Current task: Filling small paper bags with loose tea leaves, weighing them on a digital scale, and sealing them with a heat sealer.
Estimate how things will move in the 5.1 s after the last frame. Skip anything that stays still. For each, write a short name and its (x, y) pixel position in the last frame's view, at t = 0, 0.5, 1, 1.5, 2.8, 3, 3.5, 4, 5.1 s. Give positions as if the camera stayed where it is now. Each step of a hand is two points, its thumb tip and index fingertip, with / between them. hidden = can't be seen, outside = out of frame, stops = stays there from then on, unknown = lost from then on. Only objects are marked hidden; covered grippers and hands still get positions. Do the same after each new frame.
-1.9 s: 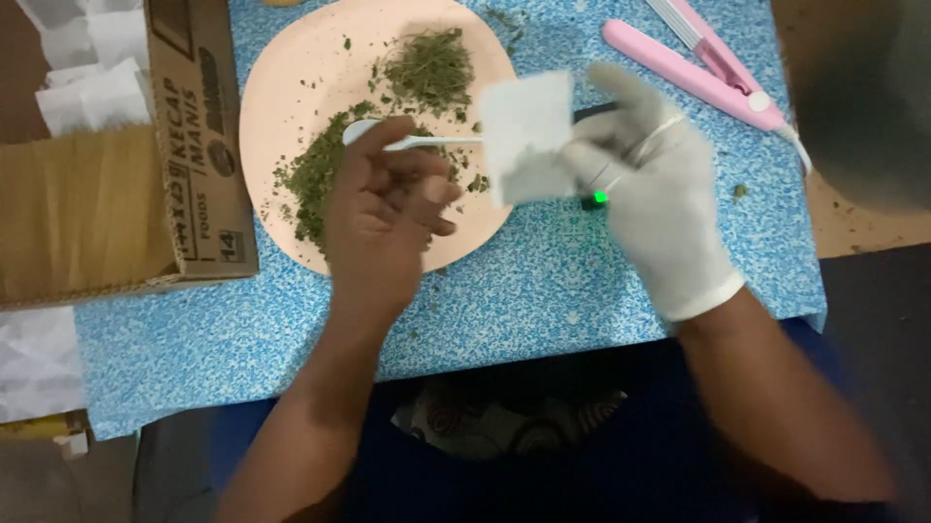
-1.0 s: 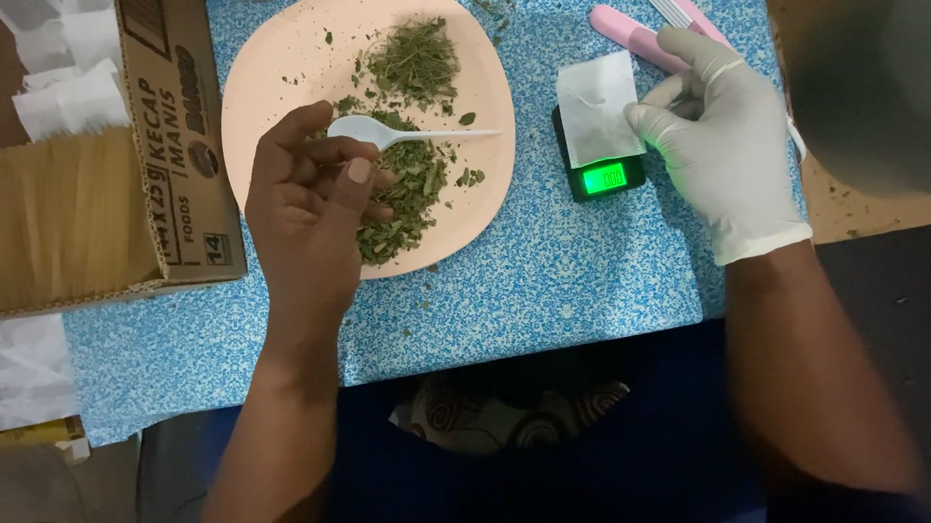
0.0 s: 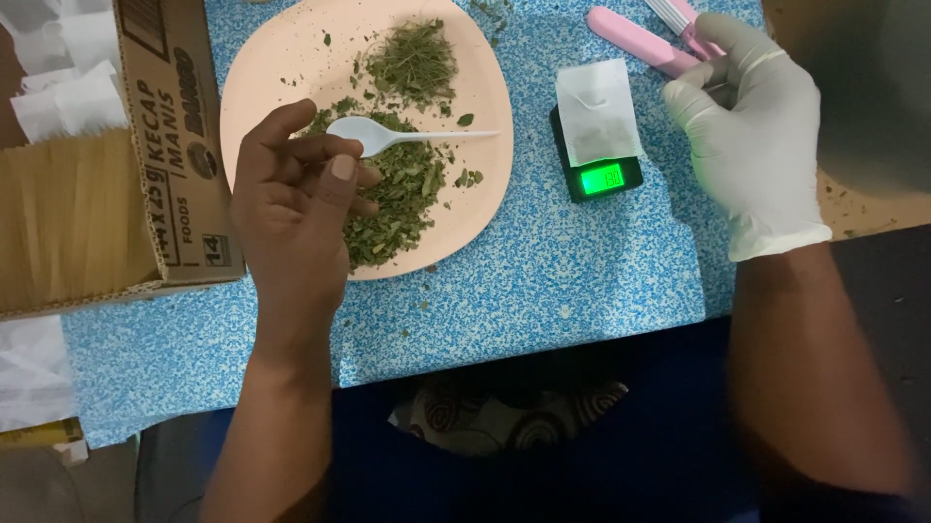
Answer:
white filled tea bag: (598, 112) (598, 112) (598, 112) (598, 112) (377, 253) (339, 276) (340, 171) (332, 157) (396, 192)
pink heat sealer: (672, 48) (672, 48) (672, 48) (672, 48) (672, 48) (672, 48) (672, 48) (662, 42) (425, 176)
left hand: (342, 156)/(311, 112) (341, 156)/(312, 112) (342, 157)/(314, 114) (346, 158)/(316, 114) (367, 200)/(384, 135) (319, 233)/(370, 167) (294, 171)/(302, 163) (294, 150)/(293, 132) (358, 187)/(364, 172)
right hand: (688, 78)/(678, 24) (686, 78)/(685, 20) (683, 79)/(684, 19) (653, 68)/(635, 2) (370, 161)/(331, 190) (288, 199)/(241, 212) (512, 64)/outside (662, 81)/(676, 41) (468, 210)/(453, 120)

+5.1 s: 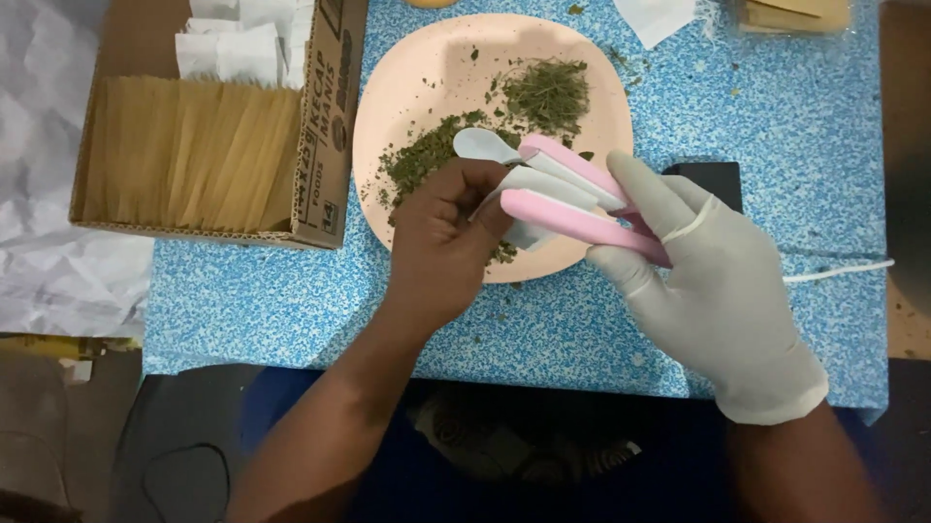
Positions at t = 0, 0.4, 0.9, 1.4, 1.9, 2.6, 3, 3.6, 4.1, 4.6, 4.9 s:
left hand: (514, 199)/(516, 186) (516, 203)/(521, 189) (517, 205)/(524, 186) (515, 208)/(513, 166) (488, 188)/(487, 157) (498, 195)/(501, 169) (503, 203)/(505, 174) (508, 205)/(513, 177) stops
right hand: (601, 244)/(612, 160) (599, 240)/(607, 171) (601, 236)/(596, 178) (600, 226)/(594, 179) (602, 212)/(608, 174) (605, 215)/(610, 174) (601, 218)/(609, 173) (602, 217)/(606, 173) stops

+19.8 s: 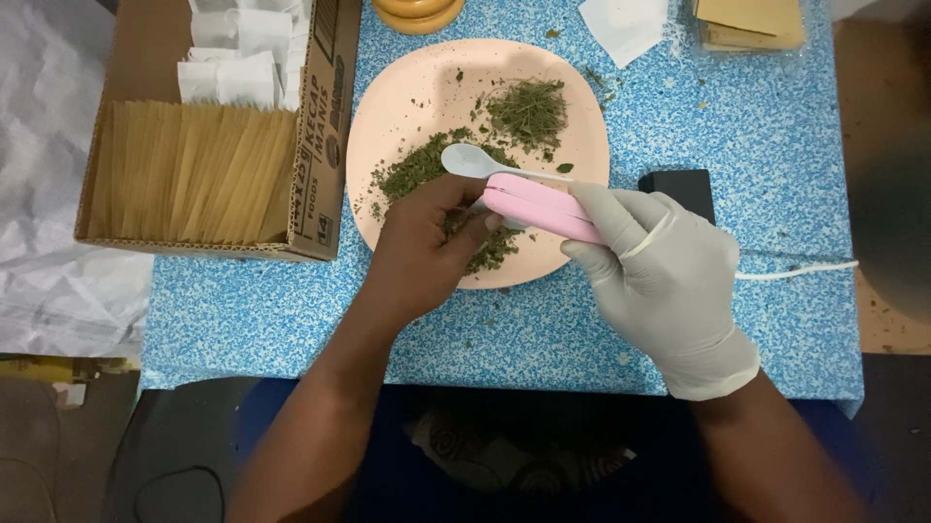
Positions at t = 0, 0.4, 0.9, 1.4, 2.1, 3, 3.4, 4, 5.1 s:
white filled tea bag: (514, 222) (513, 222) (513, 227) (495, 212) (459, 287) (456, 297) stops
pink heat sealer: (569, 212) (569, 212) (570, 214) (750, 129) (747, 147) (770, 162) stops
brown paper envelope: (746, 13) (746, 13) (746, 13) (746, 13) (746, 13) outside outside (476, 123) (524, 193)
left hand: (492, 217)/(504, 188) (492, 217)/(503, 188) (496, 220)/(503, 189) (465, 223)/(476, 208) (439, 300)/(425, 309) (497, 154)/(482, 144) (502, 127)/(494, 113) (530, 204)/(515, 29) (530, 220)/(505, 138)
right hand: (572, 225)/(572, 188) (572, 226)/(571, 188) (571, 230)/(573, 183) (744, 154)/(750, 125) (754, 139)/(791, 113) (751, 57)/(736, 46) (816, 29)/(789, 10) (522, 84)/(490, 105) (588, 197)/(637, 104)

